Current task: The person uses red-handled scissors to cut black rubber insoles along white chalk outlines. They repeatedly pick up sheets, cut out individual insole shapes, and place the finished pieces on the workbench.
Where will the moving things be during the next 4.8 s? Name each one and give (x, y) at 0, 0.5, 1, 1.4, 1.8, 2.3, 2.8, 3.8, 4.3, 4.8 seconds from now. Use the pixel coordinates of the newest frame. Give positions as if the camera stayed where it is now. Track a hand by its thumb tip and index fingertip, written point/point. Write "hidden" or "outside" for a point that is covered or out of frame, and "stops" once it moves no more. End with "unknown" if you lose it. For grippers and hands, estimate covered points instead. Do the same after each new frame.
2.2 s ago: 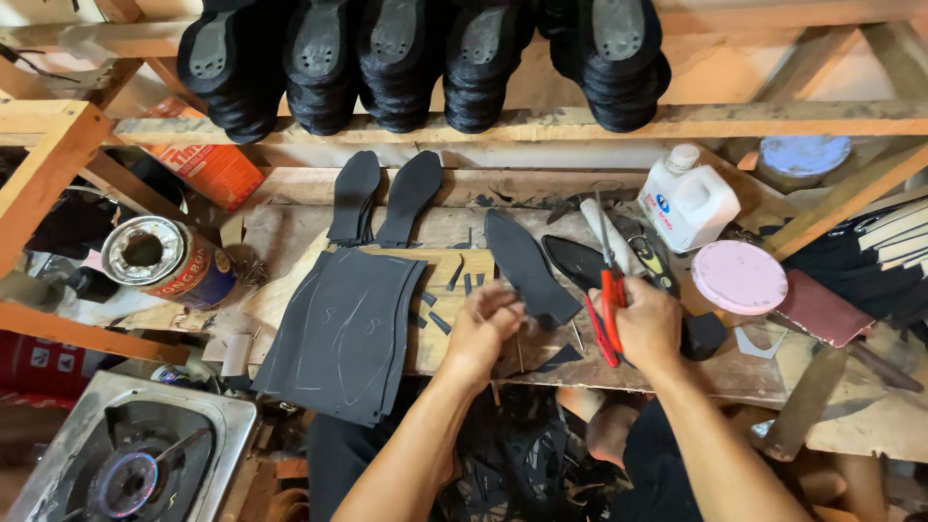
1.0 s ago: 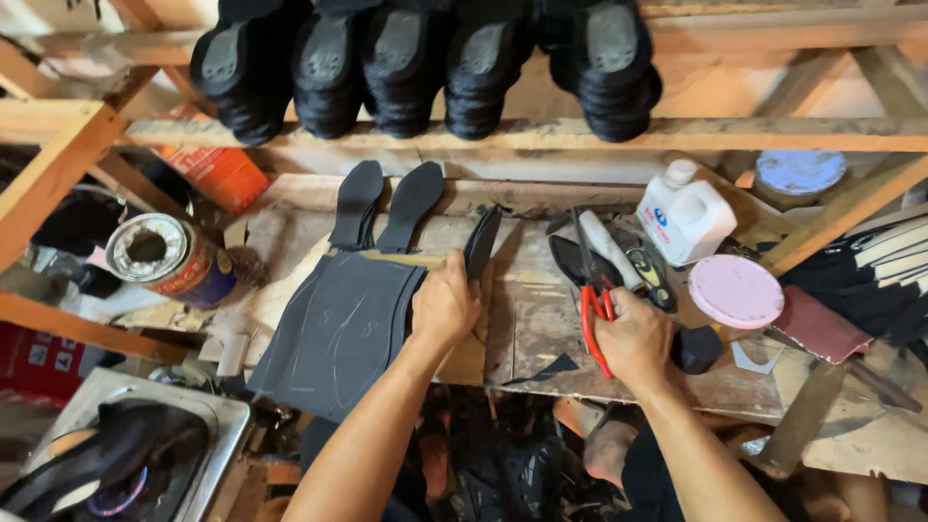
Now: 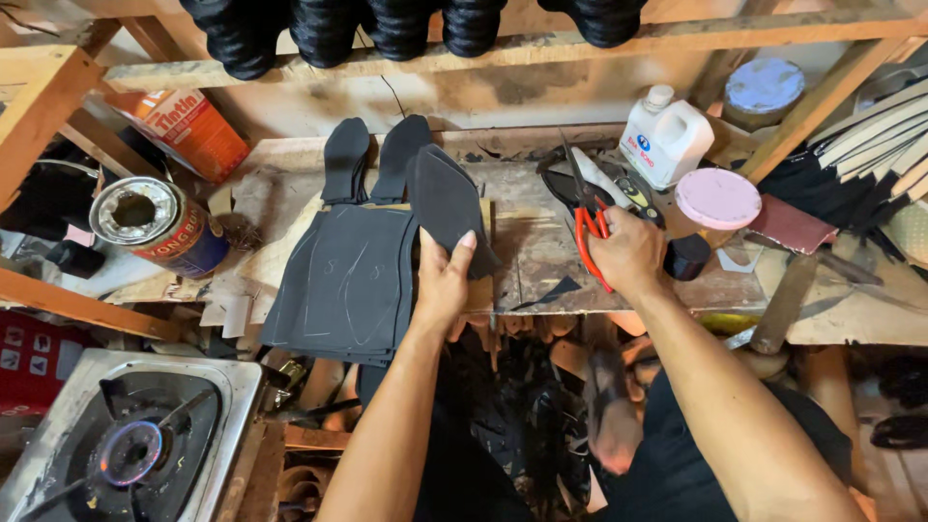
red-handled scissors: (586, 215) (583, 217) (584, 218) (588, 214) (587, 218) (587, 219) (595, 231) (603, 211) (610, 197) (631, 190)
stack of cut black insoles: (450, 206) (441, 202) (447, 200) (445, 203) (447, 204) (523, 203) stops
black pointed shoe: (566, 191) (566, 191) (566, 191) (566, 191) (566, 191) (566, 191) (566, 191) (566, 191) (566, 191) (584, 193)
left hand: (473, 234)/(448, 194) (458, 223)/(441, 197) (464, 225)/(447, 200) (467, 228)/(451, 200) (467, 230)/(451, 206) (497, 206)/(447, 177) (459, 248)/(443, 226) (455, 236)/(441, 217) stops
right hand: (578, 219)/(598, 226) (576, 216)/(598, 225) (575, 220)/(600, 225) (583, 222)/(603, 225) (584, 224)/(605, 230) (585, 231)/(603, 232) (579, 234)/(609, 232) (601, 222)/(621, 199) (601, 210)/(608, 190) (582, 226)/(602, 214)

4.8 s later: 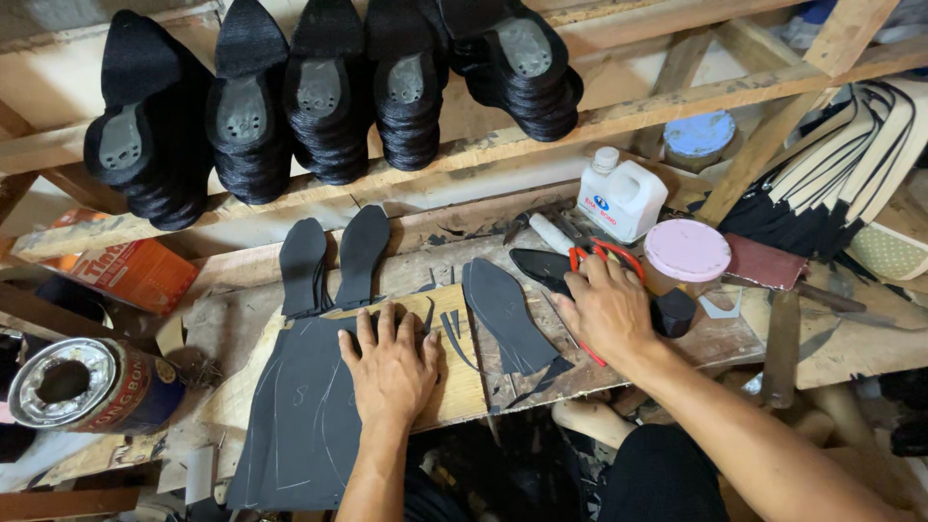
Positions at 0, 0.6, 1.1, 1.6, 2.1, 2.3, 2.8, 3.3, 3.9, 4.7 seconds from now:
cut black insole: hidden hidden hidden (535, 274) (531, 292) stops
cut black insole marked 8: hidden hidden hidden hidden (505, 314) (482, 289) (424, 358) (418, 356) (417, 364) (444, 374)
black pointed shoe: (551, 273) (444, 326) (418, 355) (421, 354) (419, 350) (418, 351) (404, 378) (397, 376) (398, 382) (453, 403)
left hand: (430, 336)/(409, 314) (410, 324)/(421, 295) (366, 335)/(370, 314) (369, 330)/(374, 313) (351, 321)/(376, 306) (352, 319)/(375, 295) (398, 345)/(387, 309) (389, 342)/(388, 313) (375, 344)/(378, 317) (391, 345)/(405, 333)
right hand: (555, 302)/(572, 285) (480, 365)/(490, 359) (508, 331)/(518, 309) (518, 323)/(531, 309) (519, 320)/(528, 297) (509, 348)/(512, 316) (477, 405)/(466, 380) (466, 400)/(455, 375) (465, 404)/(466, 362) (490, 407)/(481, 392)

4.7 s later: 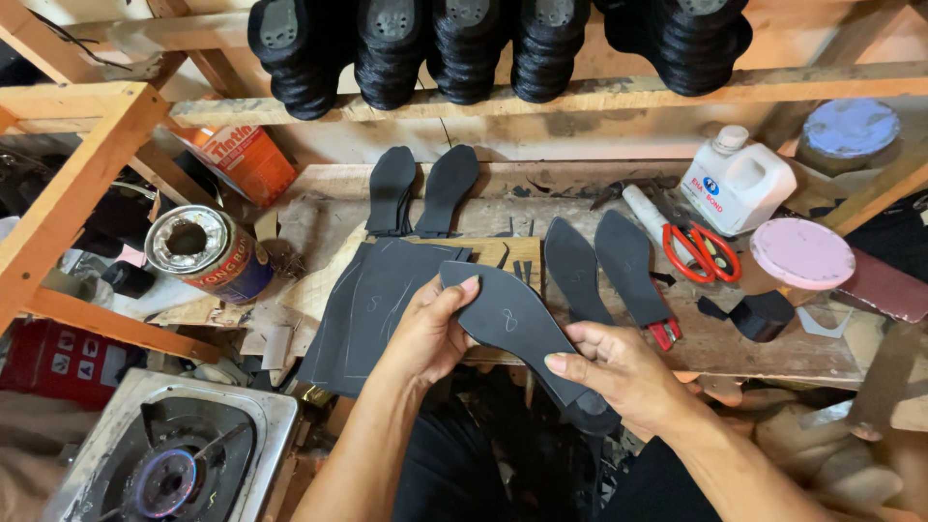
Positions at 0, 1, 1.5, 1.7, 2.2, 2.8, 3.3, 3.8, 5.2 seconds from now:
cut black insole marked 8: (515, 322) (522, 355) (539, 363) (545, 352) (547, 370) (532, 373) (548, 370) (556, 367) (550, 374)
black pointed shoe: (528, 345) (535, 347) (548, 370) (553, 368) (558, 363) (543, 366) (558, 385) (563, 369) (560, 384)
left hand: (472, 281)/(485, 273) (490, 324)/(478, 279) (497, 321)/(504, 299) (493, 304)/(513, 302) (503, 330)/(516, 322) (485, 336)/(481, 295) (495, 325)/(493, 315) (503, 338)/(506, 304) (477, 322)/(494, 315)
right hand: (553, 363)/(543, 349) (573, 397)/(576, 368) (585, 408)/(576, 386) (594, 404)/(571, 383) (594, 413)/(589, 375) (578, 419)/(573, 384) (598, 410)/(573, 389) (610, 404)/(598, 379) (601, 413)/(583, 389)

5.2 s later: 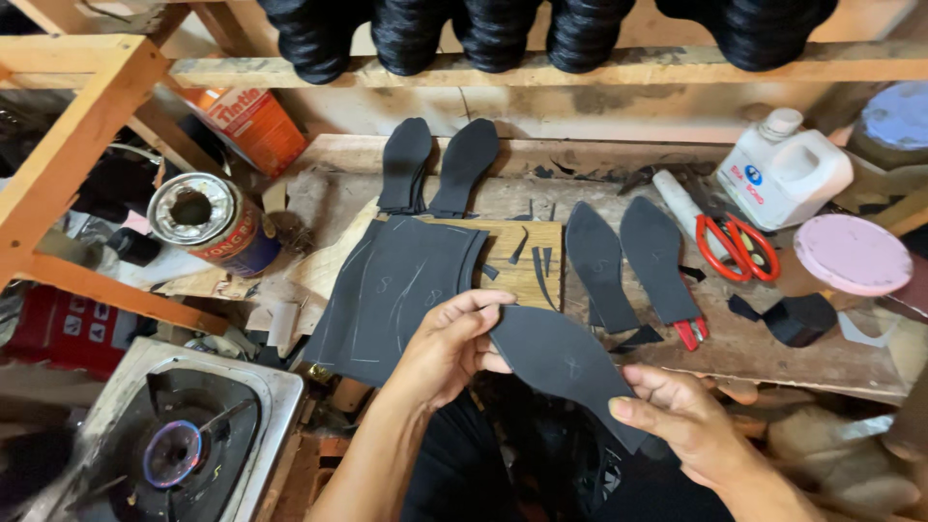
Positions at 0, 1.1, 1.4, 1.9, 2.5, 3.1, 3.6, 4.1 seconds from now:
red-handled scissors: (728, 241) (728, 241) (728, 241) (728, 241) (728, 241) (728, 241) (728, 241) (717, 224)
cut black insole: (657, 258) (657, 258) (657, 258) (657, 258) (657, 258) (665, 247) (673, 234) (643, 244)
cut black insole marked 8: (566, 365) (538, 357) (538, 353) (539, 319) (544, 303) (611, 275) (611, 275) hidden
black pointed shoe: (576, 377) (559, 354) (555, 356) (550, 338) (550, 321) (522, 271) (538, 264) (534, 265)
left hand: (492, 308)/(511, 302) (479, 297)/(499, 292) (478, 288)/(499, 285) (523, 318)/(528, 297) (548, 322)/(537, 283) (516, 250)/(489, 210) (527, 284)/(505, 241) (464, 323)/(406, 277)
right hand: (617, 409)/(598, 383) (591, 401)/(601, 364) (585, 399)/(585, 371) (578, 367)/(591, 331) (565, 359)/(591, 307) (653, 286)/(679, 261) (649, 287)/(666, 268) (708, 249)/(730, 252)

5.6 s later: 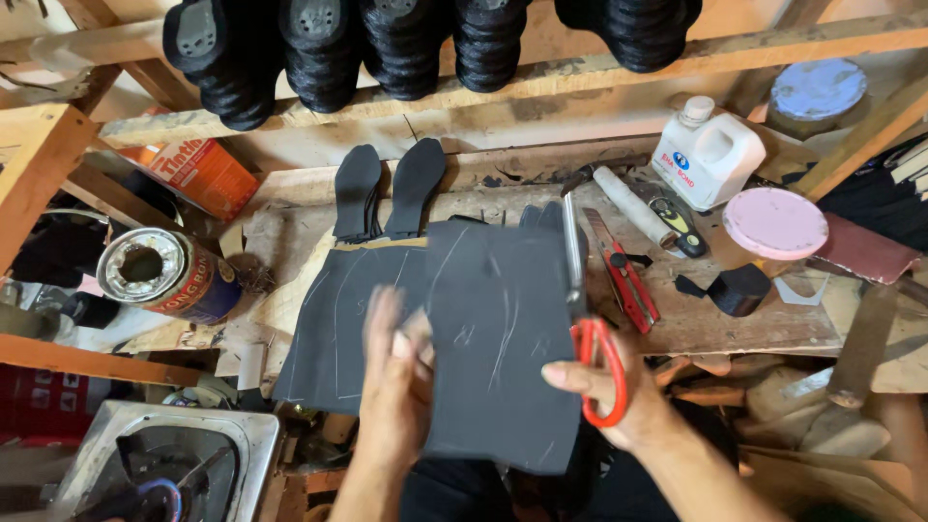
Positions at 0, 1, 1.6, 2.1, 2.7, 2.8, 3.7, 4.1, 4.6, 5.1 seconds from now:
red-handled scissors: (587, 334) (573, 452) (553, 408) (564, 418) (567, 426) (567, 429) (568, 429) (574, 435) stops
black rubber sheet with chalk outlines: (500, 345) (454, 280) (469, 262) (477, 267) (486, 281) (486, 282) (499, 297) (503, 300) (516, 309) (511, 312)
left hand: (424, 343)/(401, 292) (464, 346)/(454, 305) (474, 328)/(466, 289) (482, 333)/(473, 293) (491, 346)/(483, 307) (490, 348)/(482, 310) (507, 371)/(491, 315) (512, 370)/(499, 317) (509, 361)/(494, 314) (497, 346)/(482, 307)
right hand: (555, 375)/(561, 330) (568, 494)/(571, 485) (541, 443)/(552, 438) (552, 448)/(562, 446) (558, 456)/(568, 458) (559, 457)/(572, 462) (550, 453)/(566, 460) (558, 457)/(581, 469) (557, 450)/(566, 454) (559, 458)/(577, 468)

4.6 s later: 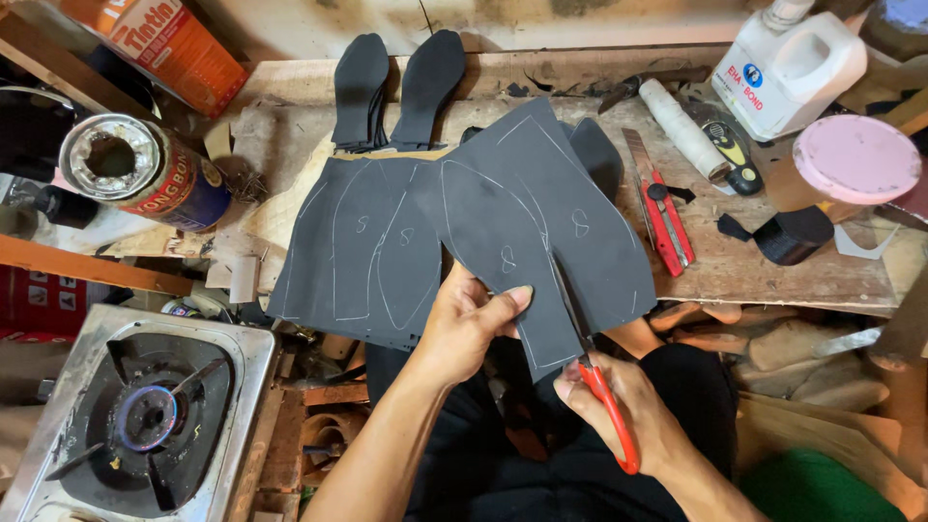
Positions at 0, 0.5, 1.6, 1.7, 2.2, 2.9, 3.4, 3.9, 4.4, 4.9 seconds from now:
red-handled scissors: (590, 371) (589, 378) (591, 387) (590, 383) (586, 367) (575, 364) (576, 365) (588, 367) (569, 334) (559, 304)
black rubber sheet with chalk outlines: (539, 236) (533, 239) (531, 246) (525, 245) (538, 272) (532, 282) (533, 288) (523, 295) (516, 300) (507, 288)
left hand: (524, 293)/(512, 240) (512, 276)/(498, 232) (503, 279)/(483, 233) (496, 275)/(476, 230) (518, 304)/(499, 251) (495, 274)/(473, 226) (494, 282)/(479, 232) (492, 284)/(480, 226) (491, 288)/(482, 230) (483, 274)/(475, 221)
right hand: (565, 387)/(572, 391) (565, 394)/(582, 405) (559, 394)/(560, 390) (563, 397)/(563, 404) (553, 373)/(557, 381) (545, 376)/(538, 373) (564, 392)/(569, 402) (571, 395)/(587, 405) (555, 365)/(561, 363) (541, 333)/(546, 331)

